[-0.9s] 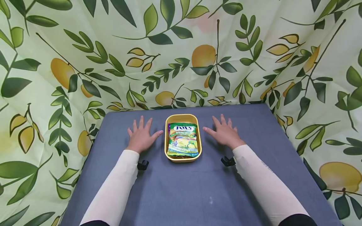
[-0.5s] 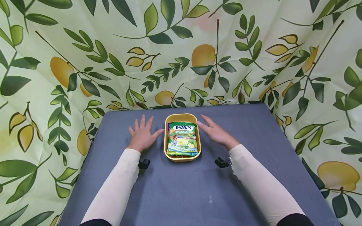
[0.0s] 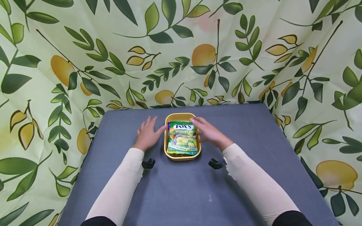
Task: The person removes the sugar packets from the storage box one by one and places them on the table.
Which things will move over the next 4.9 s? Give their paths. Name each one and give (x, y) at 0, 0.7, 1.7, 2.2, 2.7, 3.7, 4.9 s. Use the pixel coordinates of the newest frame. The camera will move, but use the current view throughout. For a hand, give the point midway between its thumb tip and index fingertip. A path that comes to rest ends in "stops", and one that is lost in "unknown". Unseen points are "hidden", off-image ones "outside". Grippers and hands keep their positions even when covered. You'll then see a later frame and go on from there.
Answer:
green Fox's candy packet: (182, 138) (182, 138) (181, 135) (181, 134) (188, 128) (209, 124) (213, 130)
left hand: (162, 121) (168, 129) stops
right hand: (194, 118) (186, 121) (184, 127) (186, 127) (195, 121) (219, 118) (220, 124)

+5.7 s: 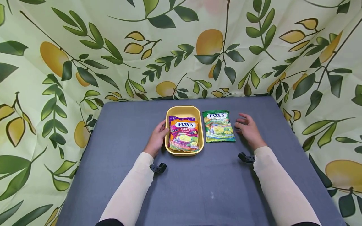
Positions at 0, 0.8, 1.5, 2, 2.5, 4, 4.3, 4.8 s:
orange Fox's Fruits candy packet: (184, 134) (184, 134) (184, 134) (183, 134) (183, 133) (190, 126) (195, 126) (204, 125)
right hand: (241, 118) (212, 115) (186, 123) (189, 123) (189, 123) (197, 119) (203, 117) (214, 117)

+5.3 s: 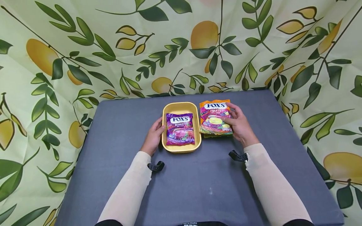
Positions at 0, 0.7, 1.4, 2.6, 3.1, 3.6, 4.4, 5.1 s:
orange Fox's Fruits candy packet: (216, 117) (238, 117) (244, 119) stops
right hand: (227, 109) (249, 108) (255, 110) (265, 110) (249, 107) (223, 106) (194, 113) (183, 118)

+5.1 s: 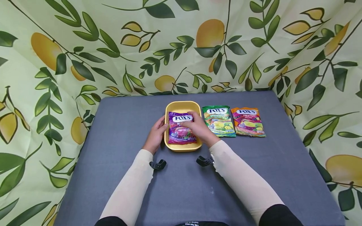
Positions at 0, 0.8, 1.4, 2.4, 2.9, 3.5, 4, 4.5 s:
purple Fox's Berries candy packet: (182, 127) (182, 127) (182, 126) (197, 122) (215, 127) (223, 145) (225, 152) (224, 153)
right hand: (186, 117) (186, 118) (187, 119) (207, 114) (228, 120) (236, 137) (237, 146) (237, 144)

